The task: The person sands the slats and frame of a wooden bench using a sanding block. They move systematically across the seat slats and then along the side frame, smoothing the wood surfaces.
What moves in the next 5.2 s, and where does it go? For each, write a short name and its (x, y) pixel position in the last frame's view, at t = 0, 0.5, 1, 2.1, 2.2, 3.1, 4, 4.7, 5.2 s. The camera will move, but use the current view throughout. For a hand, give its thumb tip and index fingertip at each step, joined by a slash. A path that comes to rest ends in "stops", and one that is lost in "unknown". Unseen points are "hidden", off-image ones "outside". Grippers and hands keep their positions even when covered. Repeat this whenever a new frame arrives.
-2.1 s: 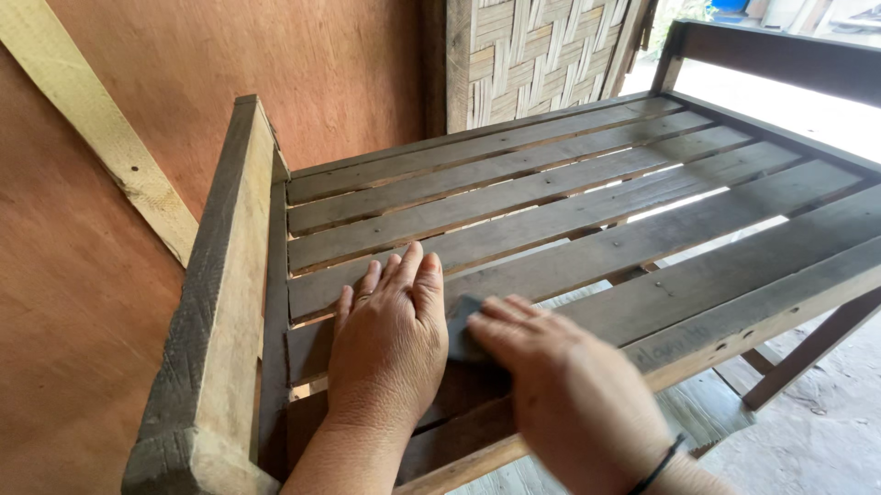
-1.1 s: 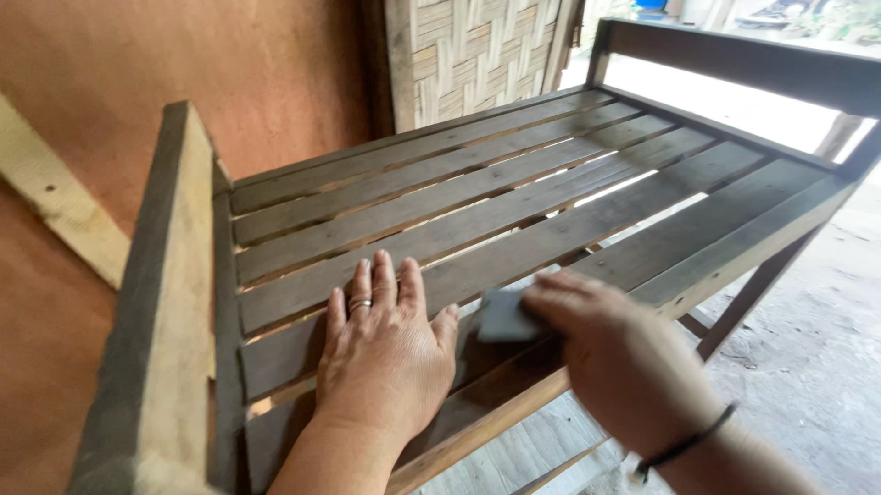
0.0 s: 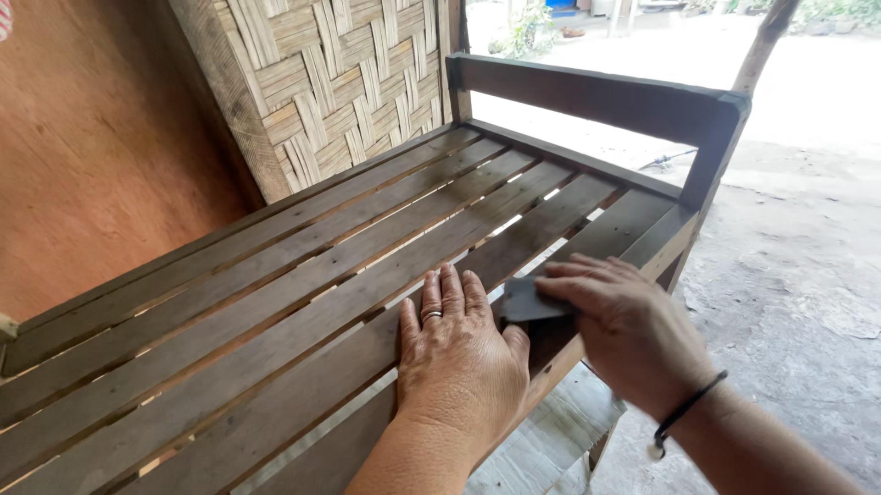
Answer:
dark gray folded sandpaper block: (535, 300) (565, 292) (590, 256) (425, 376) (385, 410) outside (383, 416) (433, 357) outside
left hand: (521, 321)/(460, 267) (598, 347)/(480, 261) (578, 379)/(462, 280) outside/(241, 430) outside/(212, 445) outside/(178, 462) outside/(179, 466) outside/(176, 452) (113, 485)/(127, 441)
right hand: (581, 299)/(539, 284) (609, 289)/(577, 275) (630, 264)/(595, 245) (465, 390)/(431, 369) (429, 420)/(393, 395) outside (423, 433)/(387, 408) (472, 368)/(447, 349) outside

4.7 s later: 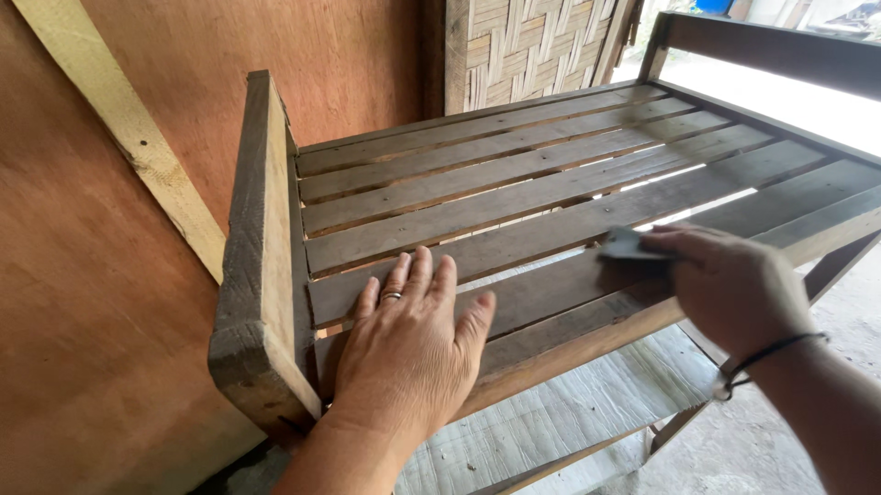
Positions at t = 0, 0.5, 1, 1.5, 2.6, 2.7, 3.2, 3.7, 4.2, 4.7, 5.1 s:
dark gray folded sandpaper block: (633, 246) (471, 315) (560, 257) (600, 248) (492, 300) (495, 298) (538, 277) (598, 251) (554, 268) (496, 300) (586, 249)
left hand: (489, 293)/(440, 256) (440, 243)/(403, 241) (445, 245)/(417, 235) (450, 248)/(422, 237) (455, 250)/(433, 237) (453, 250)/(432, 238) (459, 252)/(435, 242) (462, 257)/(434, 247) stops
right hand: (677, 257)/(647, 242) (511, 334)/(477, 300) (606, 272)/(569, 248) (643, 262)/(605, 240) (547, 321)/(506, 285) (557, 315)/(516, 283) (590, 292)/(552, 266) (645, 265)/(613, 243) (607, 287)/(566, 257) (555, 312)/(508, 282) (629, 266)/(597, 242)

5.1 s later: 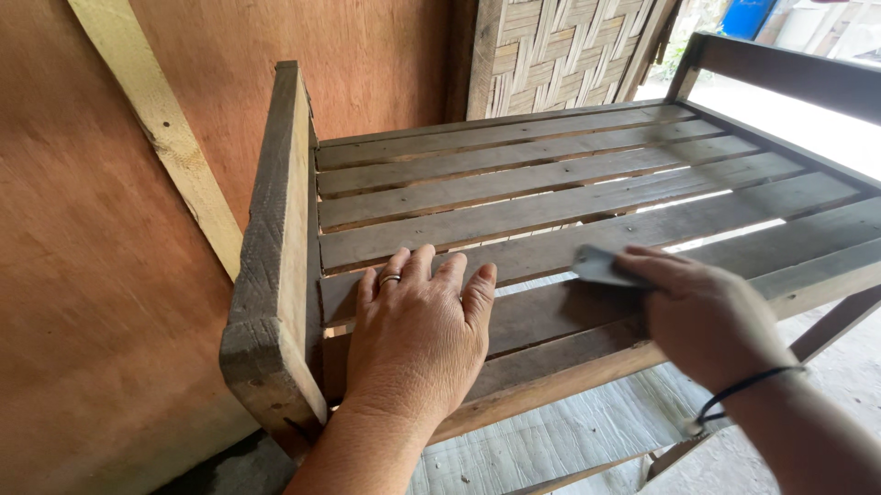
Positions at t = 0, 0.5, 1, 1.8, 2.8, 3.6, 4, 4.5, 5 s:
dark gray folded sandpaper block: (607, 268) (599, 252) (510, 269) (556, 246) (593, 232) (569, 238) (586, 239) (596, 232) (738, 200)
left hand: (486, 274)/(453, 254) (480, 265)/(430, 234) (479, 265)/(432, 239) (483, 266)/(436, 237) (481, 266)/(437, 241) (483, 266)/(444, 243) (485, 281)/(440, 242) (577, 261)/(510, 213) (668, 243)/(598, 202)
right hand: (651, 289)/(619, 262) (647, 272)/(612, 244) (563, 288)/(523, 264) (583, 262)/(569, 239) (623, 260)/(607, 245) (599, 260)/(575, 233) (624, 261)/(593, 227) (645, 258)/(614, 234) (773, 212)/(738, 190)

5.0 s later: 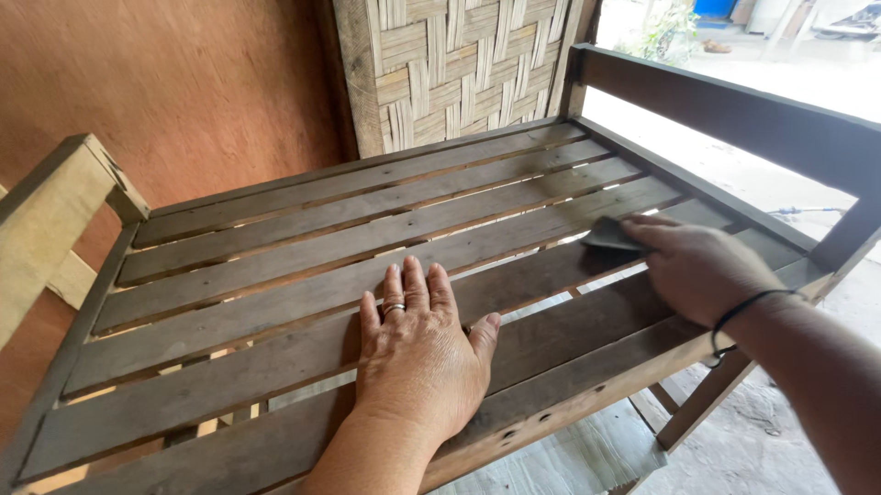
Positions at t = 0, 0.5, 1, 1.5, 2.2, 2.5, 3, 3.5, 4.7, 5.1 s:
dark gray folded sandpaper block: (614, 235) (555, 264) (606, 244) (600, 237) (570, 153) (627, 236) (647, 233) (624, 207) (674, 205) (680, 216)
left hand: (493, 312)/(431, 259) (554, 287)/(488, 240) (598, 277)/(525, 233) (616, 264)/(539, 225) (565, 161)/(559, 186) (598, 232)/(601, 233) (617, 221)/(629, 225) (595, 205)/(588, 207) (635, 202)/(629, 199) (645, 218)/(641, 209)
right hand: (647, 249)/(616, 223) (597, 274)/(558, 242) (654, 252)/(613, 229) (630, 252)/(612, 250) (645, 229)/(633, 205) (647, 237)/(646, 215) (682, 238)/(676, 205) (679, 238)/(675, 213) stops

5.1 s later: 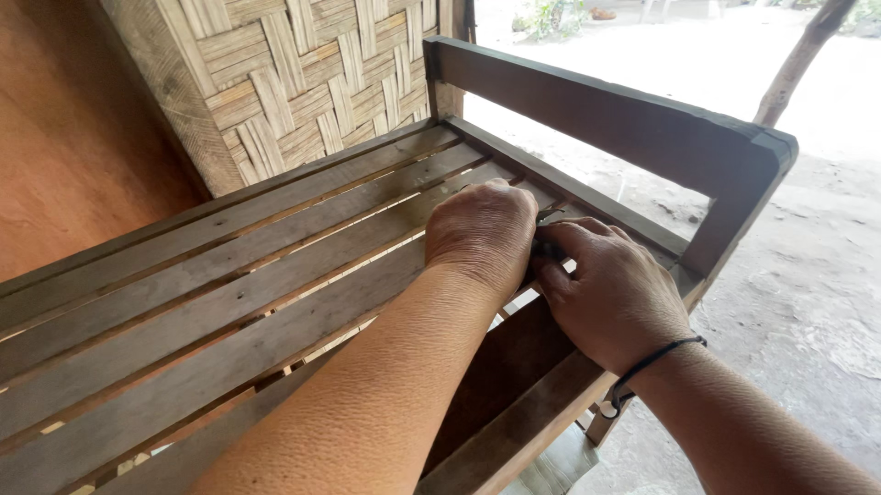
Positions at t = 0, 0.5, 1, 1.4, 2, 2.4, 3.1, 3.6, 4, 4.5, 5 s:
dark gray folded sandpaper block: (540, 234) (424, 197) (485, 196) (495, 191) (499, 206) (506, 207) (599, 256) (601, 276) (550, 250) (587, 242) (580, 257)
left hand: (504, 241)/(500, 229) (412, 208)/(404, 207) (447, 204)/(448, 203) (454, 205)/(459, 200) (463, 211)/(468, 209) (476, 210)/(484, 212) (569, 258)/(576, 257) (570, 286)/(571, 288) (541, 264)/(532, 257) (568, 269)/(556, 259) (545, 271)/(542, 270)
right hand: (535, 266)/(532, 232) (527, 268)/(533, 228) (518, 274)/(527, 222) (523, 270)/(532, 222) (521, 267)/(532, 222) (526, 262)/(531, 218) (622, 337)/(633, 270) (633, 349)/(643, 283) (635, 347)/(643, 283) (628, 347)/(637, 284) (627, 347)/(637, 283)

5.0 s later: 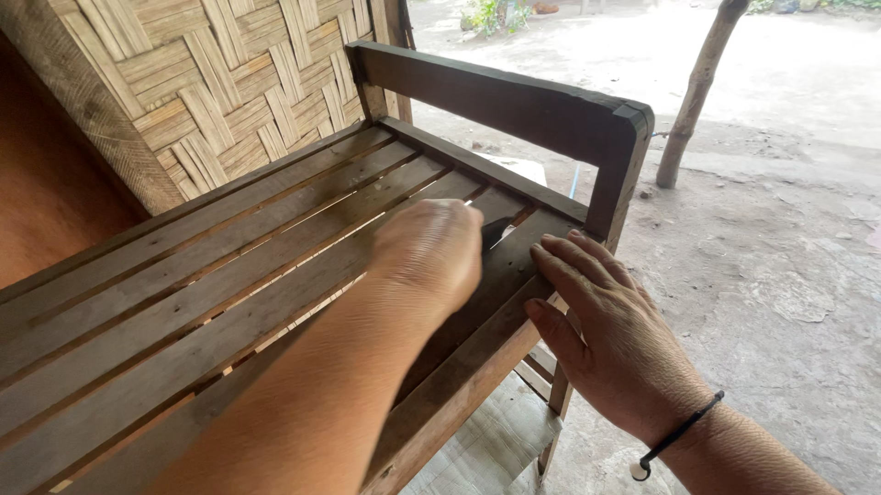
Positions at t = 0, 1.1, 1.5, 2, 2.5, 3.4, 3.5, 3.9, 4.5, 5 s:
dark gray folded sandpaper block: (491, 231) (481, 311) (403, 383) (340, 427) (368, 402) outside outside outside outside outside
left hand: (461, 247)/(460, 247) (457, 337)/(471, 307) (378, 421)/(389, 361) (329, 484)/(339, 407) (374, 447)/(369, 383) outside outside outside outside outside
right hand: (530, 305)/(540, 249) (500, 283)/(497, 233) (489, 304)/(468, 250) (477, 304)/(463, 258) (418, 350)/(413, 285) outside/(234, 419) outside/(229, 419) outside/(247, 429) outside/(252, 431) outside/(244, 440)

